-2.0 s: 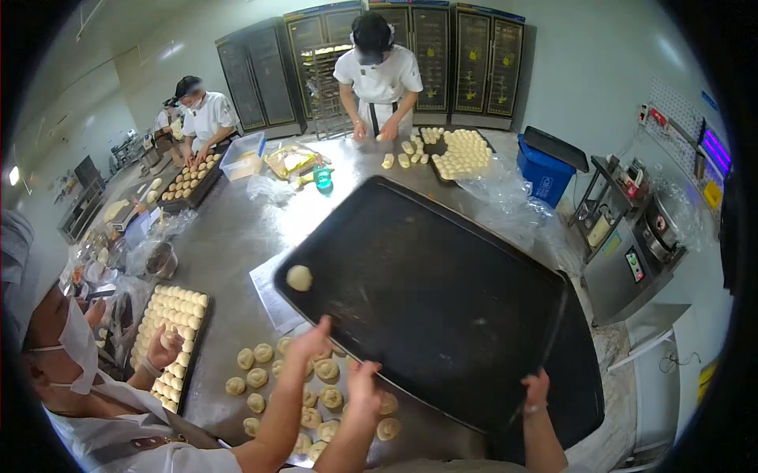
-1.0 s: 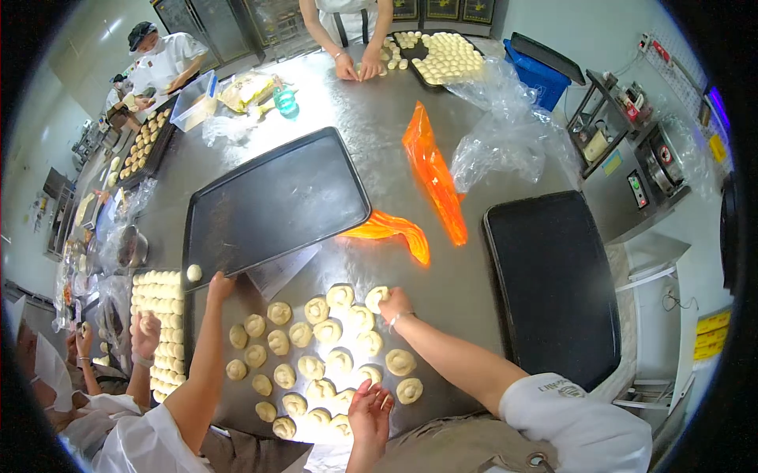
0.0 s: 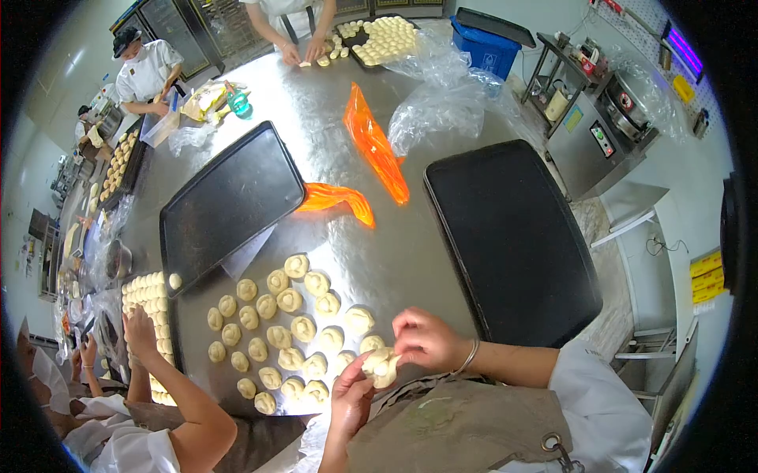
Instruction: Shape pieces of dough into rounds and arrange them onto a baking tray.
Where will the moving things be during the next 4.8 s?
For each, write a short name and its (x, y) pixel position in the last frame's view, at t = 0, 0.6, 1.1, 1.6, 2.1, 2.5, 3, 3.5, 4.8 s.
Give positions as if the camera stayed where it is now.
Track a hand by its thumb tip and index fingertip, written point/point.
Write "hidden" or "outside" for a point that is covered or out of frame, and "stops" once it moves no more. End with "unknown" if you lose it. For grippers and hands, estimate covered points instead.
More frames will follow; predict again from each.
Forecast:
pale dough piece: (380, 367) (378, 361) (376, 360) (371, 372) (383, 365) (377, 369) (410, 362) (463, 214) (451, 182)
pale dough piece: (316, 283) (316, 283) (316, 283) (316, 283) (316, 283) (316, 283) (316, 283) (316, 283) (326, 298)
left hand: (369, 379)/(369, 351) (368, 374)/(374, 347) (374, 369)/(364, 354) (376, 372)/(364, 366) (379, 384)/(367, 374) (374, 378)/(372, 377) (416, 374)/(391, 343) (460, 226)/(455, 210) (314, 335)/(334, 322)
right hand: (394, 361)/(393, 348) (398, 358)/(390, 350) (389, 365)/(388, 359) (384, 368)/(381, 362) (390, 368)/(385, 358) (390, 376)/(384, 370) (414, 360)/(413, 351) (499, 268)/(498, 254) (336, 293)/(326, 288)

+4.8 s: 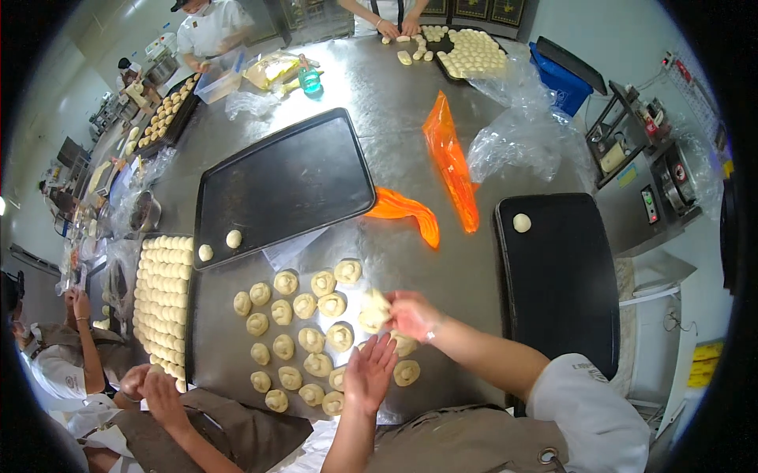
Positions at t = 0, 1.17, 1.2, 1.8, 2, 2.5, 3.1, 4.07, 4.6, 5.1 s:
pale dough piece: (374, 311) (419, 375) (421, 376) (409, 381) (425, 379) (402, 389) (417, 395) (527, 348) (523, 261) (529, 259)
left hand: (354, 346)/(377, 337) (394, 386)/(411, 359) (400, 388)/(411, 360) (411, 385)/(400, 372) (428, 395)/(415, 378) (401, 390)/(392, 385) (414, 394)/(413, 393) (524, 358)/(530, 334) (521, 275)/(517, 251) (428, 373)/(422, 355)
right hand: (388, 309)/(378, 300) (439, 381)/(433, 368) (440, 381)/(435, 366) (423, 392)/(413, 374) (432, 385)/(431, 371) (419, 396)/(408, 381) (424, 399)/(419, 392) (522, 344)/(518, 336) (551, 348)/(549, 337) (468, 288)/(463, 273)

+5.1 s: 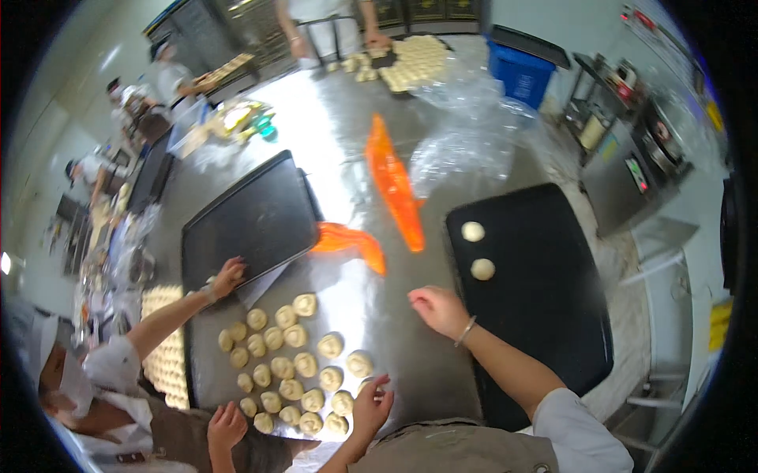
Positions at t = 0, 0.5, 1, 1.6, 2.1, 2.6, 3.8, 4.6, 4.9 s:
printed paper sheet: (261, 285) (275, 295) (280, 290) (362, 272) (445, 353) (377, 193) (385, 221) stops
pale dough piece: (304, 305) (304, 305) (304, 305) (304, 305) (304, 305) (304, 305) (307, 307) (348, 360) (373, 381)
left hand: (392, 392)/(385, 376) (285, 369)/(291, 357) (254, 274)/(258, 271) (321, 331)/(356, 339) (416, 362)/(423, 357) (345, 249)/(342, 235) (309, 408)/(302, 400) (328, 370)/(344, 360) (370, 396)/(378, 374)
right hand: (417, 309)/(411, 295) (298, 280)/(294, 272) (300, 281)/(299, 277) (415, 333)/(408, 339) (464, 388)/(458, 396) (433, 280)/(427, 282) (323, 317)/(326, 312) (385, 380)/(380, 358) (400, 388)/(390, 380)

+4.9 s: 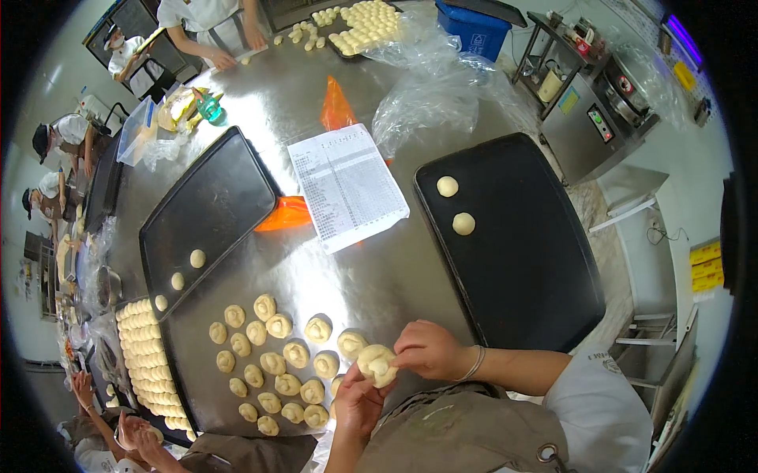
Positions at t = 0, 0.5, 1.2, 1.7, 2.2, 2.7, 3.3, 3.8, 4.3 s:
pale dough piece: (377, 364) (380, 366) (380, 372) (381, 371) (378, 370) (383, 380) (382, 378) (413, 374) (463, 313)
left hand: (372, 379)/(374, 352) (354, 387)/(370, 353) (351, 381)/(369, 353) (372, 383)/(366, 363) (376, 385)/(372, 378) (381, 398)/(386, 395) (381, 386)/(382, 376) (417, 384)/(402, 358) (460, 323)/(455, 301)
right hand: (402, 364)/(390, 358) (394, 361)/(387, 350) (394, 369)/(391, 362) (390, 369)/(390, 362) (388, 380)/(391, 370) (393, 387)/(384, 379) (386, 381)/(390, 371) (422, 368)/(420, 365) (481, 320)/(477, 302)

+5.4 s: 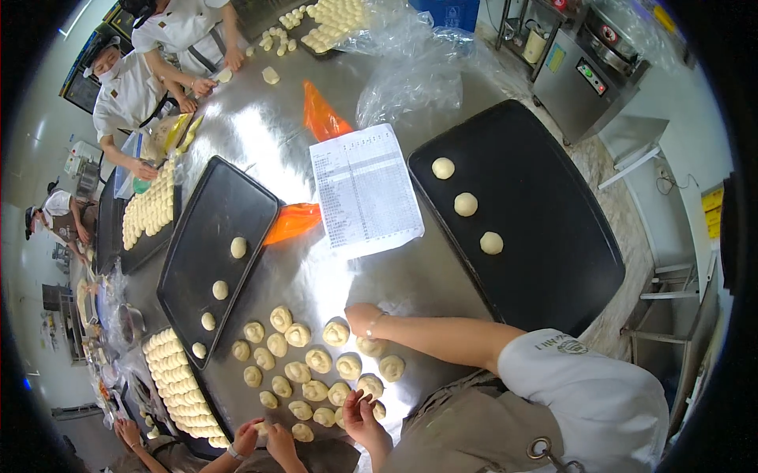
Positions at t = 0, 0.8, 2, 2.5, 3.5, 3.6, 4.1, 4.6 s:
pale dough piece: (336, 332) (348, 356) (388, 376) (382, 372) (383, 377) (385, 378) (393, 386) (409, 380)
left hand: (365, 401)/(353, 392) (324, 376)/(342, 356) (363, 391)/(377, 359) (345, 386)/(370, 354) (379, 380)/(364, 368) (392, 378)/(377, 368) (405, 381)/(388, 375) (407, 396)/(379, 369)
right hand: (354, 325)/(349, 319) (361, 361)/(352, 354) (401, 369)/(398, 365) (402, 377)/(394, 367) (393, 379)/(386, 363) (396, 376)/(386, 362) (401, 375)/(397, 363) (427, 375)/(425, 373)

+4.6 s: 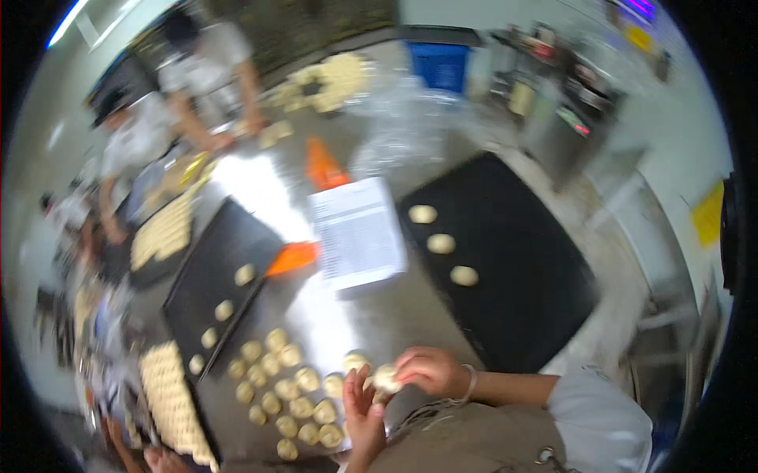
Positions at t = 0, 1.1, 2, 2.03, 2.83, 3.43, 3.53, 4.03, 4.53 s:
pale dough piece: (386, 380) (488, 306) stops
pale dough piece: (356, 364) (356, 364) (368, 384) (372, 386) (386, 392) (385, 396) (381, 392) (393, 405) (406, 403)
left hand: (385, 399)/(362, 375) (421, 387)/(410, 370) (345, 394)/(358, 374) (350, 396)/(361, 375) (346, 404)/(385, 379) (389, 410)/(373, 391) (389, 405)/(367, 387) (396, 418)/(386, 403) (402, 405)/(401, 403)
right hand: (404, 379)/(402, 377) (441, 348)/(437, 343) (401, 385)/(391, 374) (404, 385)/(392, 375) (405, 393)/(398, 387) (402, 392)/(387, 387) (398, 397)/(382, 391) (400, 407)/(397, 398) (412, 408)/(409, 396)

